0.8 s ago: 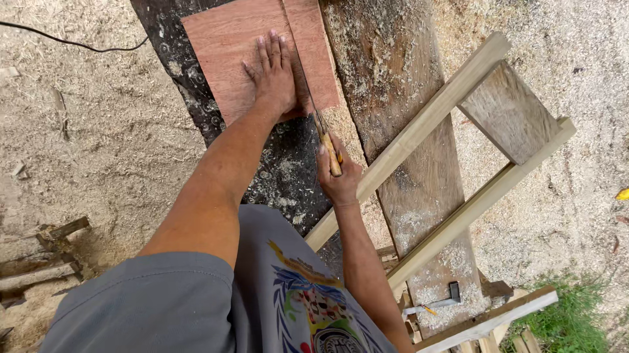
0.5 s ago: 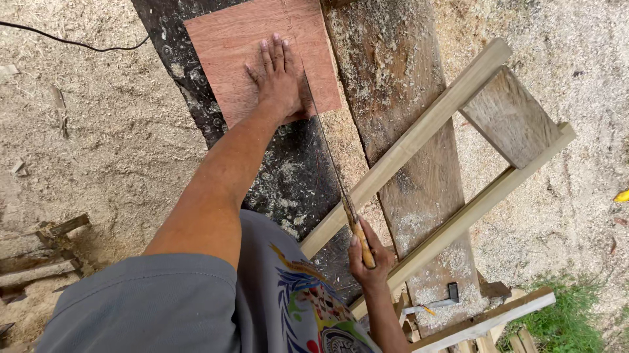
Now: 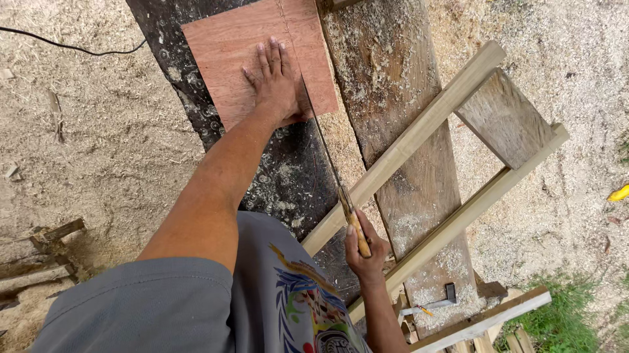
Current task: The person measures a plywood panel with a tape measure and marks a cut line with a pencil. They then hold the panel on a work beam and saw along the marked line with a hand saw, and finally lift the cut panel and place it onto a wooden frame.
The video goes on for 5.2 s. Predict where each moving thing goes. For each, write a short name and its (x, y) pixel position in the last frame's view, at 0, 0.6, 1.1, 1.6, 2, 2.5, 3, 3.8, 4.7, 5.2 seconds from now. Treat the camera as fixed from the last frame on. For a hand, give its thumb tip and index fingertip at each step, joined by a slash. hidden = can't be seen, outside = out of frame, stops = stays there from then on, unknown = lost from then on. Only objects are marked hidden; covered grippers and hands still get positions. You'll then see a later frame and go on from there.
reddish plywood panel: (258, 63) (258, 63) (258, 63) (258, 63) (258, 63) (255, 70) (263, 69) (305, 205) outside outside
hand saw with wooden handle: (332, 165) (337, 179) (330, 156) (322, 118) (393, 135) (381, 84) stops
long wooden frame: (409, 216) (409, 216) (409, 216) (409, 216) (409, 216) (409, 216) (409, 216) (409, 216) (409, 216) (386, 265)
yellow-orange pencil: hidden hidden hidden hidden (385, 248) (304, 133) outside outside stops
left hand: (291, 103)/(279, 47) (294, 87)/(281, 42) (295, 101)/(278, 44) (301, 110)/(280, 43) (307, 119)/(283, 46) (261, 101)/(202, 63) (243, 72)/(240, 69) (311, 150)/(306, 154) outside/(261, 342) (335, 307)/(369, 319)
right hand: (351, 225)/(359, 207) (357, 236)/(363, 218) (348, 211)/(355, 193) (339, 162)/(342, 146) (378, 229)/(387, 209) (295, 139)/(321, 112) outside (328, 219)/(330, 213) outside (248, 349)/(249, 344)

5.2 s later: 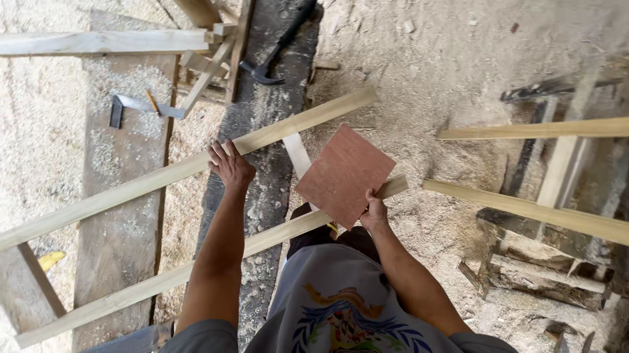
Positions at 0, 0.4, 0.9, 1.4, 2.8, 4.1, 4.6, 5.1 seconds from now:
reddish plywood panel: (345, 176) (332, 158) (330, 132) (392, 16) (273, 328) outside outside outside
long wooden frame: (162, 226) (166, 218) (146, 217) (203, 199) (248, 279) (270, 325) outside outside
left hand: (255, 164)/(224, 131) (223, 157)/(214, 134) (183, 144)/(176, 122) (200, 153)/(176, 117) (295, 327)/(278, 348) outside outside outside
right hand: (365, 176)/(365, 175) (356, 161)/(355, 159) (350, 139)/(353, 134) (407, 20)/(396, 14) (275, 253)/(295, 250) (181, 285)/(225, 247) unknown

